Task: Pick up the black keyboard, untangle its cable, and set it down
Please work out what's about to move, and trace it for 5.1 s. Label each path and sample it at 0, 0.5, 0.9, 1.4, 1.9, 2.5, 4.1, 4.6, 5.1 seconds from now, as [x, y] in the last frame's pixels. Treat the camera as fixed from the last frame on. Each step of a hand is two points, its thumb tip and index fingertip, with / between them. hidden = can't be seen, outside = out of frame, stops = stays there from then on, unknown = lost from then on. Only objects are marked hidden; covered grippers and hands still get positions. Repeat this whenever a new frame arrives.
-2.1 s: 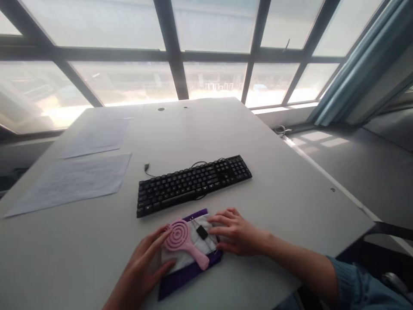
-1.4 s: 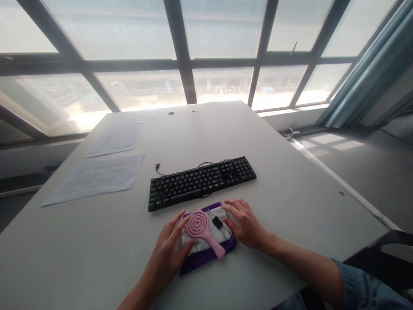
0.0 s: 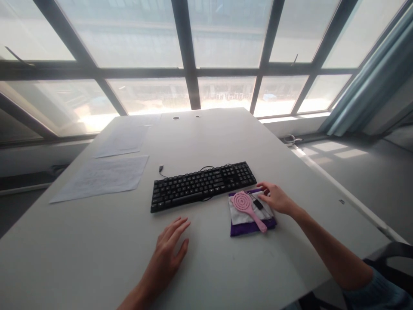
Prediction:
black wired keyboard: [205, 185] [207, 185] [204, 175] [205, 155] [210, 152] [216, 160] [195, 188] [214, 146] [197, 179]
left hand: [184, 239]/[189, 224] [156, 181]/[155, 181] unknown
right hand: [259, 194]/[256, 189] [245, 166]/[244, 171] [246, 153]/[239, 157] [258, 142]/[249, 143] [259, 147]/[249, 148] [254, 154]/[247, 154] [260, 150]/[245, 154] [264, 151]/[254, 151] [244, 162]/[236, 162]

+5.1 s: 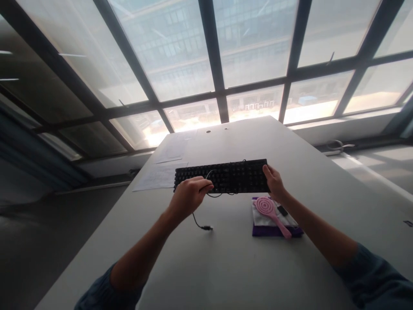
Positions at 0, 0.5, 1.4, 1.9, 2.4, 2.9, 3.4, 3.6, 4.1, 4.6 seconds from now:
black wired keyboard: [223, 178] [215, 210] [215, 190] [238, 146] [239, 162] [239, 165] [244, 163] [246, 161] [249, 156] [256, 150]
left hand: [212, 187]/[212, 188] [210, 182]/[208, 181] [189, 176]/[191, 178] [217, 214]/[221, 213] [197, 210]/[200, 202] [189, 206]/[191, 207] [176, 204]/[177, 209] [175, 207]/[175, 214] [187, 219]/[181, 220] [180, 220]/[181, 216]
right hand: [263, 165]/[257, 166] [252, 173]/[245, 177] [274, 158]/[258, 163] [291, 153]/[281, 152] [279, 162]/[273, 163] [279, 164]/[273, 165] [282, 164]/[276, 166] [286, 163]/[280, 164] [292, 161]/[284, 161] [300, 157]/[292, 156]

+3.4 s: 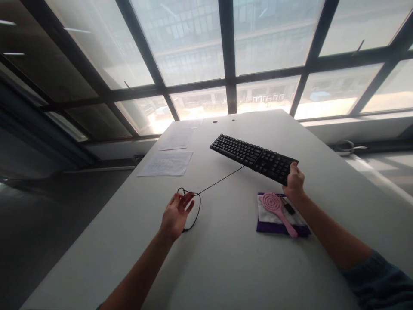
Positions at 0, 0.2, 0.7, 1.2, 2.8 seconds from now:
black wired keyboard: [252, 157] [255, 155] [258, 150] [266, 144] [245, 179]
left hand: [181, 192]/[182, 197] [180, 195]/[180, 202] [192, 208]/[185, 208] [184, 209]/[185, 204] [149, 124]/[149, 128]
right hand: [294, 161]/[287, 162] [298, 160]/[291, 161] [305, 158]/[295, 158] [314, 155]/[305, 153] [296, 154]/[291, 155]

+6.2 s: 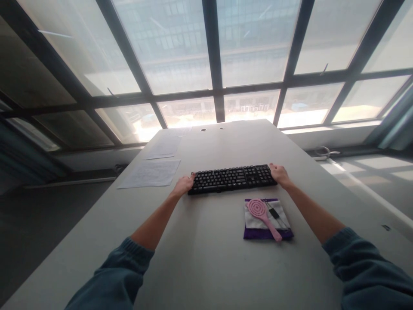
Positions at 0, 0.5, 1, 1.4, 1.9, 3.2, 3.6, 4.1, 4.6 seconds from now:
purple and white pouch with pink hairbrush and binder clip: [266, 219] [266, 219] [261, 217] [234, 218] [181, 227] [228, 209] [228, 210] [227, 213] [227, 213]
left hand: [196, 176]/[192, 176] [199, 191]/[191, 183] [258, 225]/[266, 214] [228, 226]/[234, 211] [172, 236]/[176, 222] [222, 217]/[227, 203] [222, 220]/[227, 204] [215, 228]/[221, 217] [215, 229]/[220, 219]
right hand: [270, 164]/[269, 173] [272, 173]/[270, 176] [273, 225]/[266, 211] [245, 229]/[239, 212] [184, 238]/[183, 220] [227, 222]/[236, 203] [232, 222]/[237, 203] [231, 227]/[237, 203] [231, 227]/[236, 204]

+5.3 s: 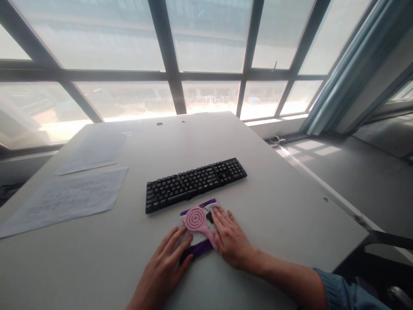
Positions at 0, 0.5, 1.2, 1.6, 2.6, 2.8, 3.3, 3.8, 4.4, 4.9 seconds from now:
purple and white pouch with pink hairbrush and binder clip: [200, 226] [159, 248] [98, 283] [148, 256] [206, 232] [207, 233] [206, 232] [204, 227] [231, 234] [269, 200]
left hand: [189, 254]/[194, 237] [144, 282]/[149, 259] [87, 309]/[83, 285] [139, 276]/[139, 257] [189, 249]/[192, 229] [190, 250]/[192, 232] [190, 253]/[194, 230] [191, 245]/[193, 221] [220, 261]/[225, 230] [263, 219]/[262, 198]
right hand: [212, 233]/[210, 213] [164, 268]/[175, 229] [106, 290]/[116, 252] [161, 265]/[164, 232] [221, 222]/[213, 214] [223, 219]/[215, 215] [217, 227]/[212, 211] [214, 227]/[210, 207] [241, 251]/[234, 224] [272, 213]/[271, 193]

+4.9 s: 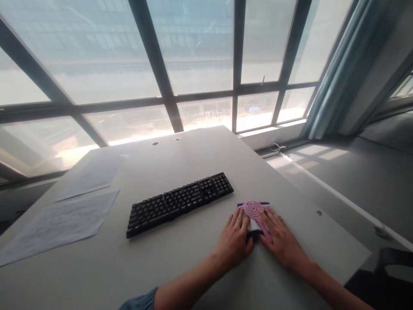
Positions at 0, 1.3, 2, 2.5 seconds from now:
purple and white pouch with pink hairbrush and binder clip: [256, 218] [259, 195] [246, 167] [250, 170]
left hand: [250, 240]/[250, 215] [258, 206]/[256, 194] [251, 177]/[241, 167] [178, 213]/[166, 194]
right hand: [261, 233]/[259, 210] [267, 206]/[259, 190] [253, 174]/[249, 162] [224, 198]/[226, 178]

